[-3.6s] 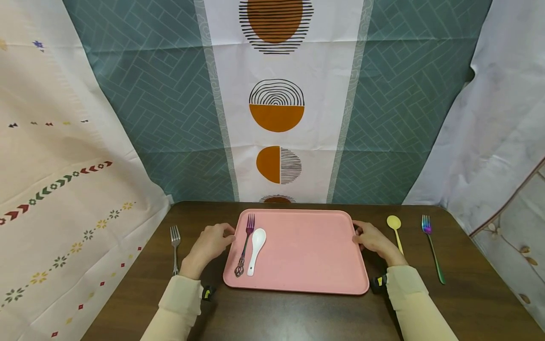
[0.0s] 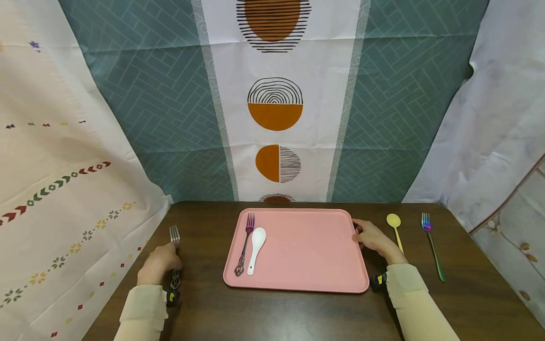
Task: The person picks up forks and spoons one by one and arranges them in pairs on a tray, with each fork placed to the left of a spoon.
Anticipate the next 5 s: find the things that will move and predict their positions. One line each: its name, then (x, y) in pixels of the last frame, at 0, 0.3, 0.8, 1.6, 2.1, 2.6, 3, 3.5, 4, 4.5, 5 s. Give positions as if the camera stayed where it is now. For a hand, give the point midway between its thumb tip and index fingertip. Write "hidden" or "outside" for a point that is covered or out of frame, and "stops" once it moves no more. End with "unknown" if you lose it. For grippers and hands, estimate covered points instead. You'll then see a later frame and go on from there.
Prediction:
silver fork with ornate handle: (176, 256) (176, 256) (175, 256) (175, 255) (179, 252) (189, 245) (193, 242) (197, 239) (203, 237) (209, 234) (218, 235)
left hand: (173, 256) (173, 256) (173, 256) (175, 252) (178, 248) (188, 243) (191, 240) (197, 237) (203, 235) (208, 233) (217, 233)

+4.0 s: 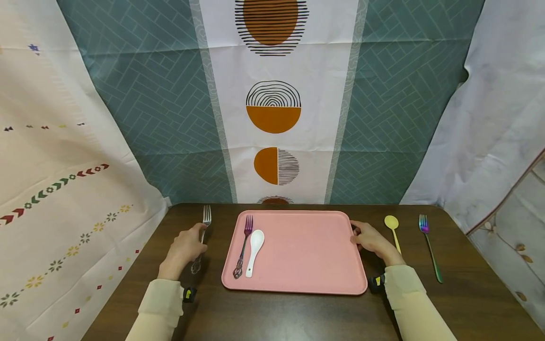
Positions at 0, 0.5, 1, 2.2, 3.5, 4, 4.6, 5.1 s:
silver fork with ornate handle: (202, 239) (207, 236) (216, 237) (223, 235) (238, 235) (245, 236) (253, 237) (263, 238)
left hand: (201, 237) (206, 236) (215, 235) (222, 233) (238, 233) (245, 234) (256, 237) (265, 238)

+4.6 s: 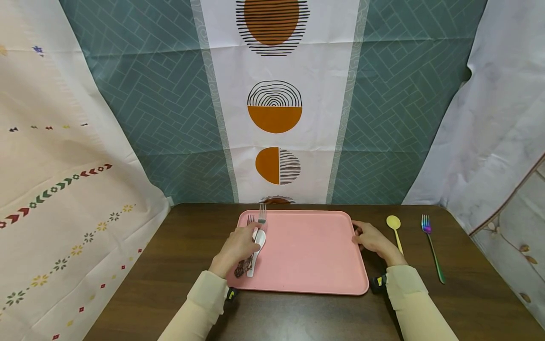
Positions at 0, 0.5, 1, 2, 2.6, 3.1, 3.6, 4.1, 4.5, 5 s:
silver fork with ornate handle: (255, 237) (265, 238) (272, 240) (280, 245) stops
left hand: (257, 237) (266, 238) (273, 239) (280, 245) (282, 254) (282, 254) (282, 253) (283, 250) (282, 246) (274, 235)

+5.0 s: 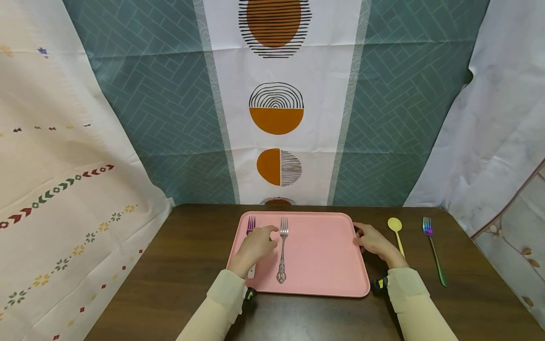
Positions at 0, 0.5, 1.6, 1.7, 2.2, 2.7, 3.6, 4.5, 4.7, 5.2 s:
left hand: (275, 236) (256, 228) (234, 232) (233, 233) (233, 237) (234, 240) stops
right hand: (351, 233) (351, 233) (351, 234) (351, 233) (351, 234) (351, 234) (350, 234) (369, 230) (374, 233) (374, 242)

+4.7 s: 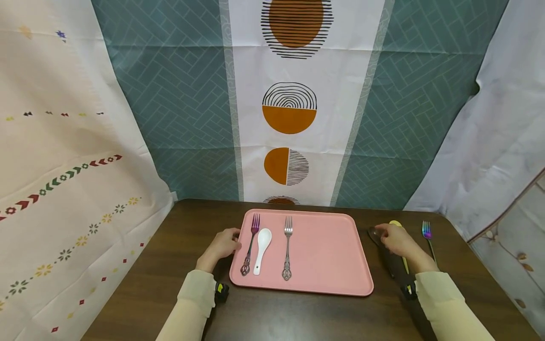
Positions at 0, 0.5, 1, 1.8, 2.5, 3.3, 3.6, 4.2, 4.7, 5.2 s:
dark brown wooden spoon: (382, 254) (382, 254) (383, 253) (382, 253) (383, 254) (381, 250) (378, 245) (371, 247) (354, 245) (341, 249)
right hand: (378, 234) (378, 243) (379, 244) (378, 240) (378, 244) (374, 238) (369, 234) (361, 234) (347, 237) (334, 242)

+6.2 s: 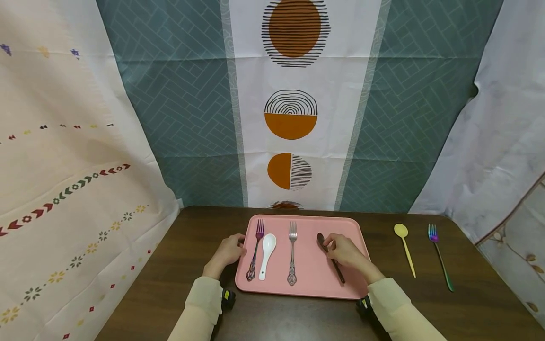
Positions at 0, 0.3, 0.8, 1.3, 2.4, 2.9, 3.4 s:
dark brown wooden spoon: (331, 258) (329, 257) (321, 256) (315, 255) (306, 259) stops
right hand: (324, 252) (321, 251) (314, 249) (308, 249) (300, 253) stops

